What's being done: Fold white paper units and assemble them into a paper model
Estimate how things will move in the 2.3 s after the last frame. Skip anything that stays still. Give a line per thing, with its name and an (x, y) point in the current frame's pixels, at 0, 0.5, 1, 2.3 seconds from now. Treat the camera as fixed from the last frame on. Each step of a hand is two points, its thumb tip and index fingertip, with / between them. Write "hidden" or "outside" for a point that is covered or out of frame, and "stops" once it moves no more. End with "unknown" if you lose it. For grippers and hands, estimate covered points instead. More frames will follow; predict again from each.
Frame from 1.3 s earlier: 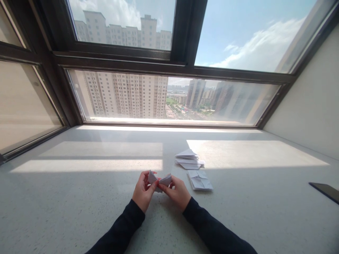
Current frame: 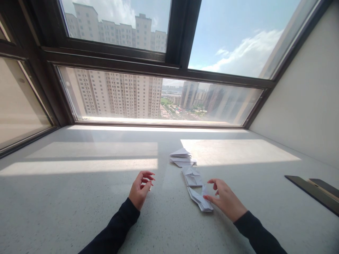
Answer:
left hand: (151, 183)/(153, 176) (150, 179)/(152, 176) (145, 172)/(137, 183) (145, 172)/(136, 187)
right hand: (206, 194)/(208, 186) (170, 192)/(172, 196) (147, 203)/(152, 211) (150, 208)/(154, 214)

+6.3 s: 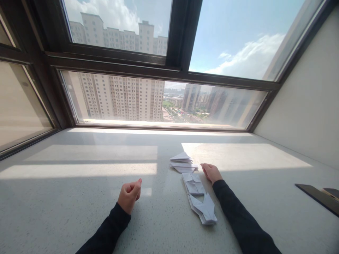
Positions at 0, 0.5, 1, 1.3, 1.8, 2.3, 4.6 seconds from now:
left hand: (143, 181)/(134, 200) (142, 184)/(134, 198) (141, 188)/(131, 194) (144, 185)/(135, 191) (147, 181)/(136, 197) (131, 179)/(129, 194) (152, 187)/(147, 200)

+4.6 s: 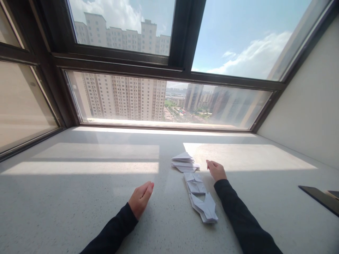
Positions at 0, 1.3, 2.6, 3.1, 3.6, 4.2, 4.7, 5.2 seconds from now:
angular folded white paper unit: (206, 208) (142, 184) hidden hidden hidden hidden hidden hidden
square folded white paper unit: (195, 183) (195, 183) (162, 198) (161, 201) hidden hidden hidden (161, 201)
pointed folded white paper unit: (183, 157) (158, 175) (153, 177) (150, 179) stops
long folded white paper unit: (186, 167) (154, 196) hidden (140, 199) stops
left hand: (154, 185)/(149, 198) (140, 189)/(145, 170) (148, 195)/(148, 177) (139, 185)/(138, 173) (139, 185)/(138, 174) unknown
right hand: (206, 160)/(207, 169) (161, 177)/(162, 164) (164, 178)/(163, 169) (158, 208)/(159, 173) unknown

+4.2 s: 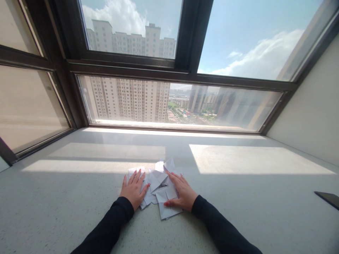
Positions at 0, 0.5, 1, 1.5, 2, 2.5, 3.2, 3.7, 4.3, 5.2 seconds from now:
square folded white paper unit: hidden hidden (168, 202) (168, 202) (168, 202) (168, 202) (168, 202) (174, 184) (168, 192) (167, 193)
pointed folded white paper unit: (158, 180) (158, 180) (158, 180) (158, 180) (158, 180) (158, 180) (158, 180) (158, 173) (156, 171) (156, 171)
long folded white paper unit: (148, 199) (148, 199) (148, 199) (148, 199) (148, 199) (148, 199) (153, 197) (156, 195) (152, 199) (152, 199)

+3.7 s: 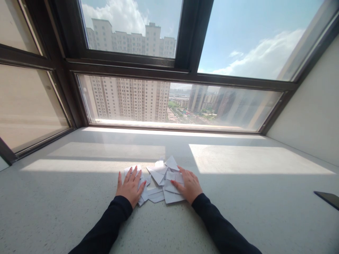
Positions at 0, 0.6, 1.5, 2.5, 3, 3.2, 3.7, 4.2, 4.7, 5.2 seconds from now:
square folded white paper unit: (174, 183) (167, 191) (166, 192) (166, 192) (166, 192) (166, 192) (166, 193) (166, 192) (166, 190) (165, 188)
right hand: (172, 181)/(177, 168) (167, 188)/(166, 172) (164, 194)/(165, 174) (164, 196)/(165, 174) (164, 196)/(165, 174) (164, 196)/(164, 174) (164, 197)/(165, 174) (164, 195)/(164, 174) (175, 174)/(174, 166) (176, 173)/(175, 164)

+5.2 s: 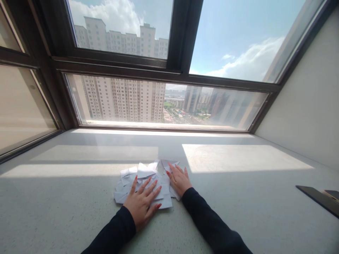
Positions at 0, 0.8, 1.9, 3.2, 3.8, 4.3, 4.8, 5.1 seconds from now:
square folded white paper unit: (157, 189) (145, 214) (146, 221) (97, 208) stops
pointed folded white paper unit: (147, 170) (150, 166) (149, 174) (141, 164) stops
left hand: (160, 207)/(163, 189) (137, 178)/(139, 168) (146, 187)/(144, 173) (144, 189)/(142, 174) (144, 190)/(142, 175) (141, 185)/(141, 170) (151, 210)/(152, 185) (143, 203)/(146, 182)
right hand: (168, 173)/(168, 164) (146, 204)/(151, 176) (166, 175)/(165, 165) (162, 180)/(162, 169) (160, 183)/(161, 170) stops

